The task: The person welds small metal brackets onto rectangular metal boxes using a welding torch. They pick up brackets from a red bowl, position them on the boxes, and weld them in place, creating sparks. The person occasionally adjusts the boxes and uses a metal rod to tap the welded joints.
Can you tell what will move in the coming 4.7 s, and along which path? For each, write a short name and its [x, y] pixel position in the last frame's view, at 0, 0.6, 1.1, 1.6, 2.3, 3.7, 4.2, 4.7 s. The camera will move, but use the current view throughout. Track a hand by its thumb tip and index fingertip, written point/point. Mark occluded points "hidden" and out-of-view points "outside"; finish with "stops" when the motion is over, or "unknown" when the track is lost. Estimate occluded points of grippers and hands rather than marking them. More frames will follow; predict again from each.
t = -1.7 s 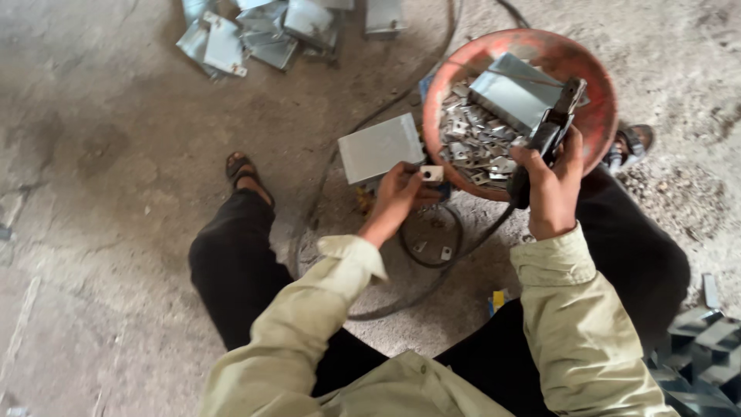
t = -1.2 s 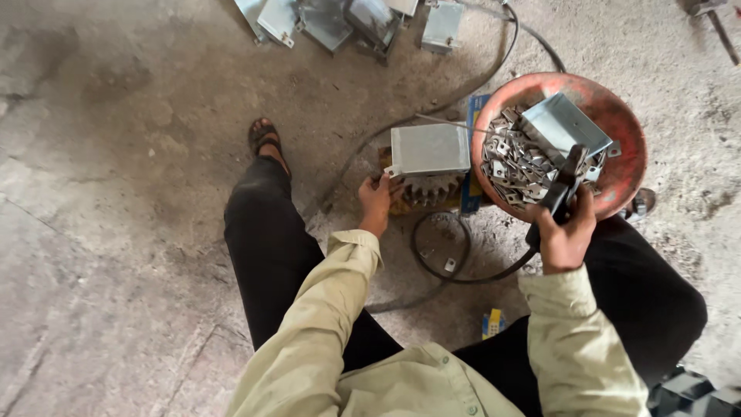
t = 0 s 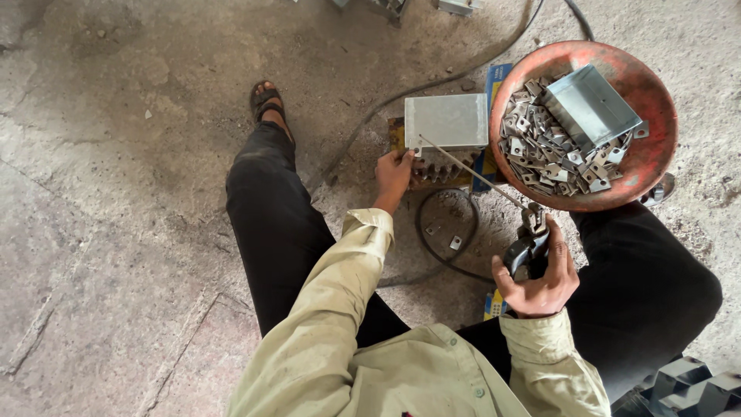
black welding electrode holder with rod: [529, 243] [533, 245] [529, 245] [525, 241] [524, 237] [587, 241] [608, 243] [579, 257]
rectangular metal box: [446, 122] [446, 122] [446, 122] [446, 122] [446, 122] [448, 126] [436, 143] [442, 127]
small metal bracket with hole: [415, 151] [416, 150] [414, 152] [414, 150] [415, 147] [412, 155] [442, 185] [472, 159]
left hand: [412, 152]/[415, 155] [412, 152]/[413, 160] [410, 152]/[408, 157] [408, 153]/[403, 155] [409, 154]/[397, 155] [402, 104]/[388, 99] [397, 140]/[411, 144] [419, 148]/[422, 142]
right hand: [497, 253]/[521, 232] [503, 251]/[507, 250] [501, 253]/[521, 234] [495, 252]/[533, 217] [498, 251]/[536, 213] [548, 247]/[614, 221] [565, 244]/[639, 232] [536, 265]/[613, 242]

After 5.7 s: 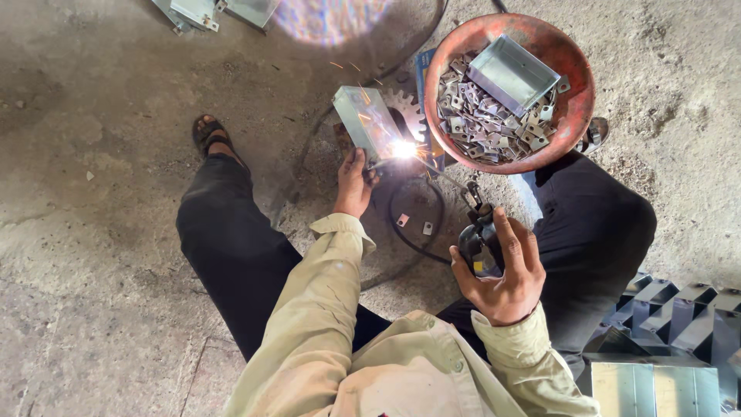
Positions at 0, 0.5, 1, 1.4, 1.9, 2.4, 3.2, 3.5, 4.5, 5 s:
black welding electrode holder with rod: [480, 228] [478, 229] [475, 228] [526, 195] [582, 133] [626, 131] [618, 131] [580, 142] [471, 219] [473, 217]
rectangular metal box: [369, 125] [368, 125] [368, 123] [364, 122] [393, 120] [403, 113] stops
small metal bracket with hole: hidden hidden hidden hidden [432, 97] [434, 80] stops
small metal bracket with hole: hidden hidden hidden hidden hidden hidden [462, 144] [375, 146] stops
left hand: [360, 150]/[366, 147] [360, 149]/[367, 150] [360, 149]/[365, 153] [357, 146]/[357, 150] [408, 147]/[410, 147] [458, 144]/[453, 139] [462, 147]/[462, 141] [376, 147]/[371, 145] [368, 149]/[375, 152] [368, 147]/[374, 153]
right hand: [457, 249]/[500, 208] [455, 249]/[496, 206] [456, 246]/[492, 203] [491, 217]/[555, 178] [545, 146]/[610, 122] [594, 140]/[661, 125] [585, 140]/[646, 126] [549, 151]/[608, 130] [445, 231]/[443, 233] [449, 230]/[440, 240]

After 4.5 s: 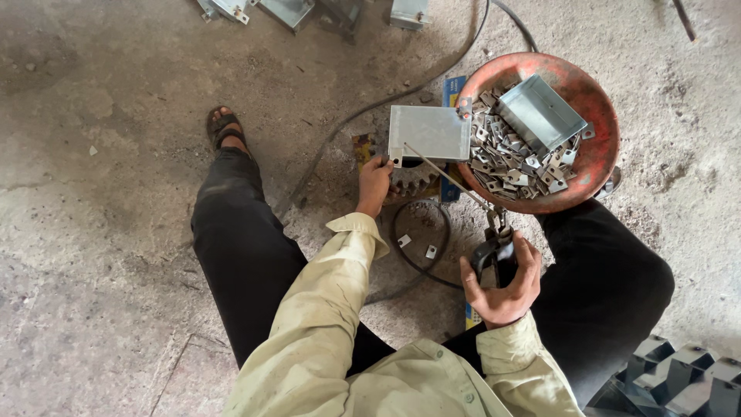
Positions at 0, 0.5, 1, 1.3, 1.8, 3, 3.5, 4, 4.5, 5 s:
black welding electrode holder with rod: [498, 248] [499, 246] [495, 242] [493, 242] [491, 242] [562, 232] [575, 232] [566, 235] [501, 241] [492, 239]
rectangular metal box: [430, 133] [430, 133] [430, 133] [430, 133] [430, 133] [430, 133] [415, 160] [401, 128] [379, 134] [376, 132]
small metal bracket with hole: [464, 107] [464, 107] [464, 107] [464, 107] [464, 107] [464, 107] [430, 117] [389, 82] [354, 99] hidden
small metal bracket with hole: [396, 160] [396, 159] [395, 158] hidden hidden [389, 160] [399, 200] [427, 169] [418, 149] hidden
left hand: [389, 161]/[396, 166] [390, 160]/[395, 167] [390, 159]/[395, 161] [390, 159]/[391, 164] [385, 164]/[377, 150] [365, 125]/[351, 124] [368, 150]/[362, 144] [375, 153]/[379, 149] [374, 159]/[375, 152] [373, 164]/[374, 157]
right hand: [466, 256]/[471, 257] [470, 255]/[466, 264] [463, 254]/[486, 245] [462, 256]/[507, 232] [460, 254]/[469, 252] [518, 243]/[588, 229] [529, 240]/[602, 231] [526, 239]/[595, 222] [474, 253]/[524, 219] [467, 254]/[513, 219]

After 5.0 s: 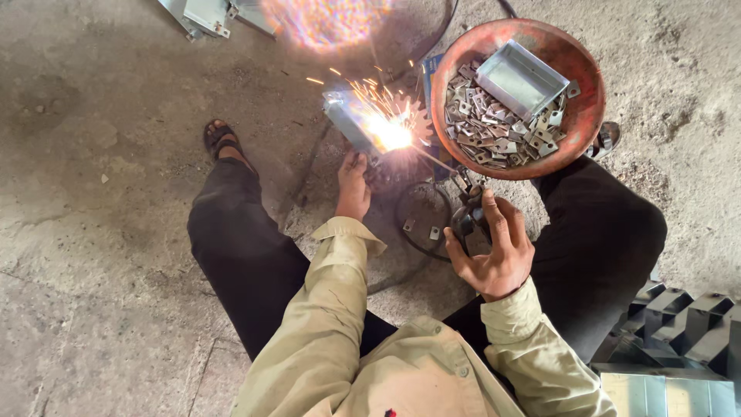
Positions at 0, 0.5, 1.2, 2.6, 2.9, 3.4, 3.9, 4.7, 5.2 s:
black welding electrode holder with rod: [472, 212] [474, 211] [476, 212] [522, 194] [513, 181] [578, 187] [647, 134] [629, 135] [594, 127]
rectangular metal box: [362, 124] [361, 128] [357, 123] outside stops
rectangular metal box: [521, 80] [521, 80] [521, 80] [521, 80] [521, 80] [521, 80] [521, 80] [473, 92] [393, 123]
left hand: [363, 156]/[364, 149] [364, 155]/[366, 148] [363, 156]/[365, 153] [552, 185]/[555, 154] [687, 357]/[729, 348] [715, 400]/outside [534, 131]/[542, 106] [431, 86]/[436, 86] [354, 124]/[354, 130]
right hand: [452, 230]/[489, 188] [454, 229]/[492, 186] [455, 232]/[492, 189] [495, 194]/[543, 181] [486, 186]/[535, 173] [555, 180]/[601, 179] [689, 123]/[655, 112] [662, 123]/[634, 123] [614, 113]/[589, 117]

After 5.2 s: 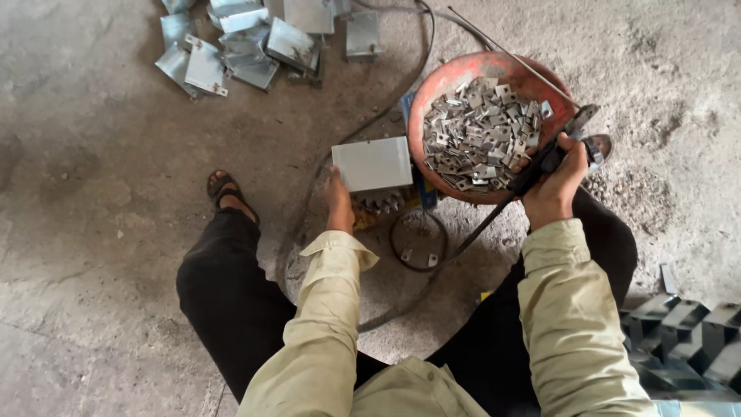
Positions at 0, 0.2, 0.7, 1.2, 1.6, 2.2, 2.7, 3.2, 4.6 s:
black welding electrode holder with rod: [551, 154] [552, 150] [562, 144] [563, 152] [553, 154] [516, 216] [433, 260] [430, 257] [436, 245]
small metal bracket with hole: hidden hidden hidden hidden [377, 152] [360, 199] [360, 195] [357, 194] hidden
left hand: [334, 169]/[337, 174] [357, 177]/[332, 170] [459, 167]/[462, 146] [446, 159]/[447, 157] [374, 165]/[373, 164] [356, 203]/[354, 206] [356, 197]/[353, 200] stops
right hand: [567, 139]/[544, 144] [569, 135]/[545, 139] [573, 131]/[550, 137] [579, 138]/[553, 144] [563, 139]/[547, 145] [500, 221]/[522, 201] [417, 274]/[410, 288] [419, 275]/[412, 283] [420, 266]/[444, 224]

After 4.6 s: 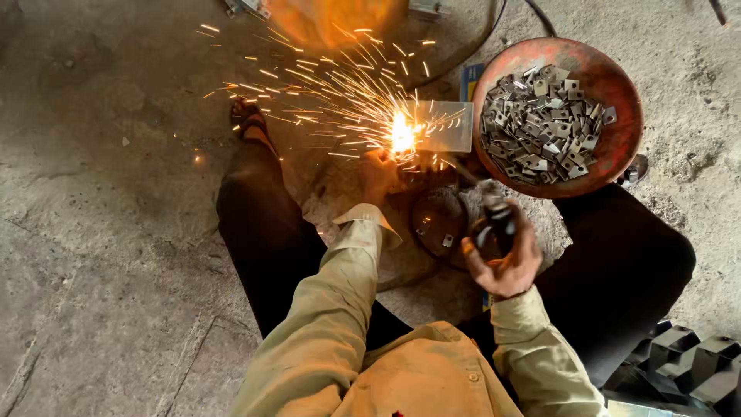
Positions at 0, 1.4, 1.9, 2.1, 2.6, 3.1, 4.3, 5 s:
black welding electrode holder with rod: [496, 220] [575, 215] [572, 218] [546, 221] [524, 224] [523, 218] [619, 171] [642, 153]
rectangular metal box: [434, 126] [422, 155] [422, 112] [427, 116] [417, 123] [421, 112] [415, 116] [440, 123]
small metal bracket with hole: hidden [411, 197] [456, 123] [460, 129] [451, 139] hidden hidden [465, 100]
left hand: [393, 157]/[386, 160] [381, 144]/[388, 153] [410, 133]/[410, 131] [414, 139]/[416, 137] [409, 154]/[410, 144] [414, 150]/[415, 146] [402, 149]/[404, 147] [453, 164]/[452, 161]
right hand: [471, 237]/[511, 201] [542, 222]/[598, 202] [533, 227]/[599, 205] [513, 236]/[578, 205] [495, 238]/[545, 214] [496, 234]/[543, 204] [568, 188]/[645, 171] [630, 151]/[677, 149]

